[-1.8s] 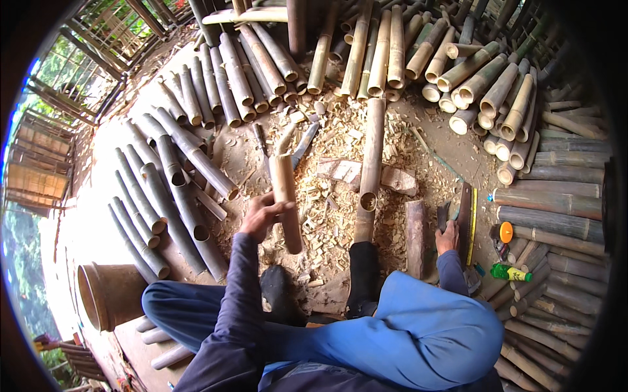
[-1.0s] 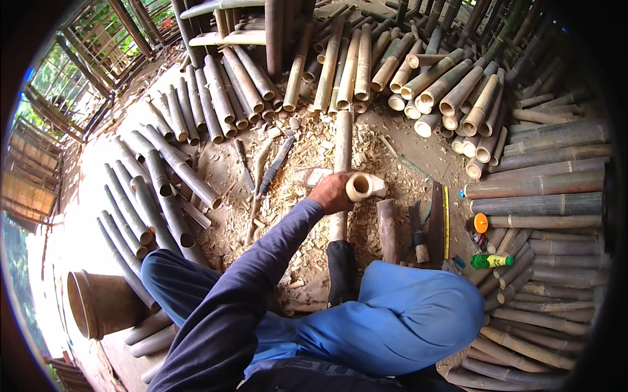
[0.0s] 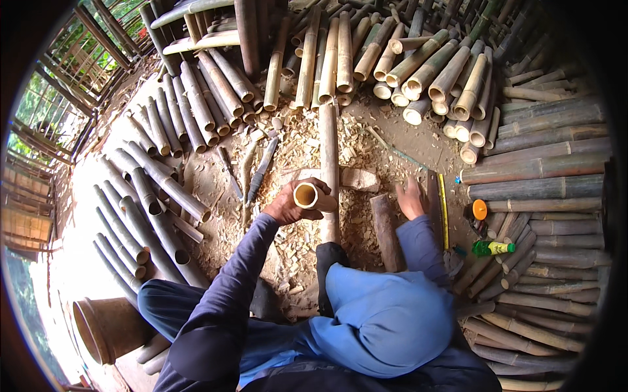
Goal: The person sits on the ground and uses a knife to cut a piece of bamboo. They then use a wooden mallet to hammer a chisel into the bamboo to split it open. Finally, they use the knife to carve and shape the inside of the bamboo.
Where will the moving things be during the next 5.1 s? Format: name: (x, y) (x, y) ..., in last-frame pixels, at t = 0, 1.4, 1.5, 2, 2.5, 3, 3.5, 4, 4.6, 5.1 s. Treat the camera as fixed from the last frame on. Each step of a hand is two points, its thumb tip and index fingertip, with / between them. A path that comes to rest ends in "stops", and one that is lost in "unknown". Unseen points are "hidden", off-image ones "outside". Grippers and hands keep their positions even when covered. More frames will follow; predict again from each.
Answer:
short pale bamboo tube: (306, 195) (254, 245) stops
curved machete with wrapped wooden handle: hidden (303, 221) (310, 227) (332, 230) (331, 217) (330, 202) (321, 198) (311, 195) (360, 166) (363, 161)
metal chisel: (230, 172) (230, 172) (230, 172) (230, 172) (230, 172) (230, 172) (230, 172) (230, 172) (230, 172) (208, 148)
left hand: (322, 219)/(326, 195) (285, 251)/(280, 245) (299, 266)/(291, 259) (343, 276)/(325, 268) (309, 205)/(305, 206) (353, 266)/(363, 248) (354, 194)/(347, 158) (368, 238)/(377, 206) (217, 161)/(217, 161) (209, 154)/(204, 154)
right hand: (394, 185)/(403, 176) (320, 223)/(311, 228) (323, 225)/(315, 233) (332, 237)/(331, 240) (324, 206)/(313, 204) (345, 252)/(341, 250) (344, 188)/(346, 182) (365, 238)/(358, 231) (389, 201)/(395, 195) (382, 240)/(398, 234)

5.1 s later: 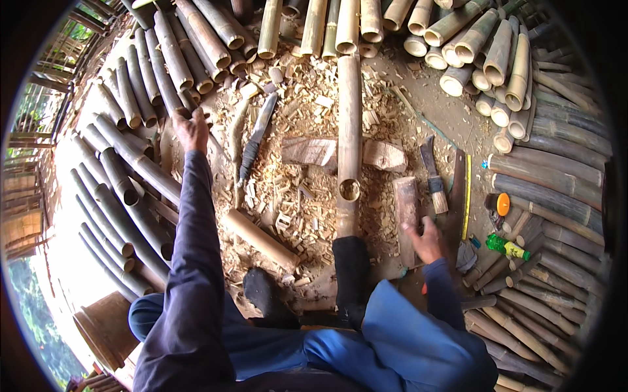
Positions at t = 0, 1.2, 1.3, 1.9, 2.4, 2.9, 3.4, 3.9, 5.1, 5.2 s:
metal chisel: (186, 110) hidden hidden (312, 202) (304, 200) (301, 193) (296, 185) (291, 175) (386, 204) (375, 209)
wooden log mallet: (408, 218) (298, 211) (286, 202) (343, 196) (344, 198) (329, 208) (348, 205) (329, 177) (480, 235) (441, 221)
left hand: (189, 115)/(183, 114) (340, 176)/(326, 160) (346, 178)/(334, 163) (339, 192)/(336, 196) (324, 195)/(325, 175) (331, 185)/(323, 167) (356, 190)/(351, 169) (299, 152)/(295, 149) (404, 213)/(396, 204) (393, 216)/(391, 205)
right hand: (402, 223)/(418, 216) (364, 202)/(299, 170) (355, 211)/(300, 168) (402, 212)/(360, 140) (399, 215)/(359, 139) (398, 216)/(334, 160) (406, 223)/(354, 160) (404, 204)/(356, 123) (440, 255)/(482, 221) (424, 262)/(464, 211)

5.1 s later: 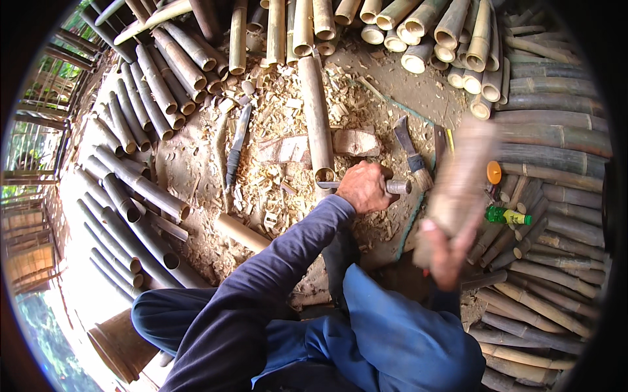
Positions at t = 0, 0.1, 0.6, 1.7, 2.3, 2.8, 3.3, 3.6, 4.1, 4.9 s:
short pale bamboo tube: (242, 234) (242, 234) (242, 234) (242, 234) (242, 234) (242, 234) (254, 248) (238, 234) (285, 178) (344, 178)
metal chisel: (365, 186) (353, 192) (367, 149) (367, 215) (364, 197) (338, 196) (242, 199) stops
wooden log mallet: (455, 194) (405, 185) (424, 185) (422, 166) (455, 193) (370, 189) (389, 221) (387, 228) (387, 228) (438, 177)
left hand: (387, 194)/(379, 187) (375, 198)/(372, 188) (393, 160)/(380, 162) (390, 225)/(390, 211) (386, 205)/(387, 195) (357, 193)/(359, 187) (233, 211)/(220, 217) (241, 209)/(237, 193) (310, 162)/(311, 128) (346, 191)/(351, 153)
right hand: (423, 227)/(463, 184) (405, 235)/(439, 176) (408, 234)/(446, 186) (414, 218)/(449, 158) (433, 235)/(476, 193) (377, 242)/(407, 182) (382, 257)/(409, 213) (385, 261)/(413, 217) (391, 260)/(422, 215) (409, 234)/(464, 177)

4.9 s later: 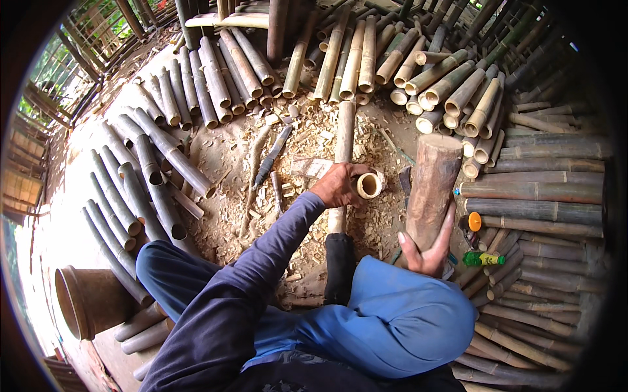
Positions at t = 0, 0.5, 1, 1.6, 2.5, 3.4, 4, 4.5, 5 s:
short pale bamboo tube: (368, 185) (357, 187) (358, 187) (359, 187) (320, 172) (309, 177) (309, 177) (322, 216) (325, 235)
long tan bamboo pole with a hole: (343, 157) (343, 157) (343, 157) (343, 157) (335, 204) (308, 218) (308, 218) (298, 225) (311, 228)
wooden log mallet: (431, 194) (375, 176) (368, 182) (379, 178) hidden hidden hidden hidden hidden
long dark bamboo pole: (174, 155) (174, 155) (174, 155) (174, 155) (174, 155) (174, 155) (174, 155) (163, 152) (246, 127)
left hand: (360, 204)/(370, 178) (358, 203)/(368, 176) (355, 205)/(366, 168) (357, 205)/(362, 178) (332, 186)/(322, 169) (217, 145)/(224, 125) (191, 169)/(186, 166) (193, 168)/(183, 175) (242, 204)/(233, 185)
right hand: (405, 235)/(449, 199) (373, 217)/(403, 171) (372, 225)/(393, 176) (372, 223)/(402, 177) (406, 282)/(425, 266) (388, 260)/(397, 250) (319, 194)/(329, 185) (313, 232)/(320, 209) (320, 246)/(323, 223)

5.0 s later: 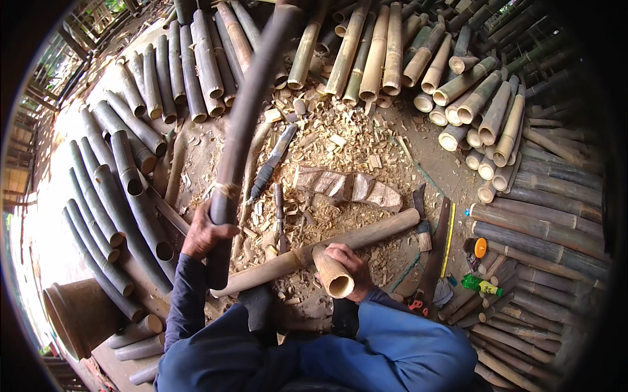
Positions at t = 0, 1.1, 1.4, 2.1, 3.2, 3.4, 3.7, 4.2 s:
short pale bamboo tube: (333, 270) (332, 276) (332, 276) (337, 247) (346, 236) (346, 236) (346, 238) (330, 237)
long tan bamboo pole with a hole: (314, 254) (321, 252) (319, 251) (309, 233) (302, 230) (302, 231) (309, 230) (324, 223)
metal chisel: (281, 216) (281, 216) (283, 192) (270, 162) stops
long dark bamboo pole: (242, 132) (316, 230) (316, 230) (305, 210) (312, 203) stops
left hand: (237, 230)/(226, 201) (293, 179)/(277, 148) (286, 210)/(272, 181) (286, 258)/(275, 205) (285, 230)/(282, 197) (285, 230)/(280, 198) (289, 232)/(282, 200) (300, 245)/(283, 197)
right hand: (324, 274)/(329, 252) (326, 274)/(328, 258) (325, 275)/(327, 257) (323, 251)/(333, 227) (338, 242)/(345, 219) (339, 241)/(344, 219) (335, 243)/(345, 222) (315, 242)/(326, 219)

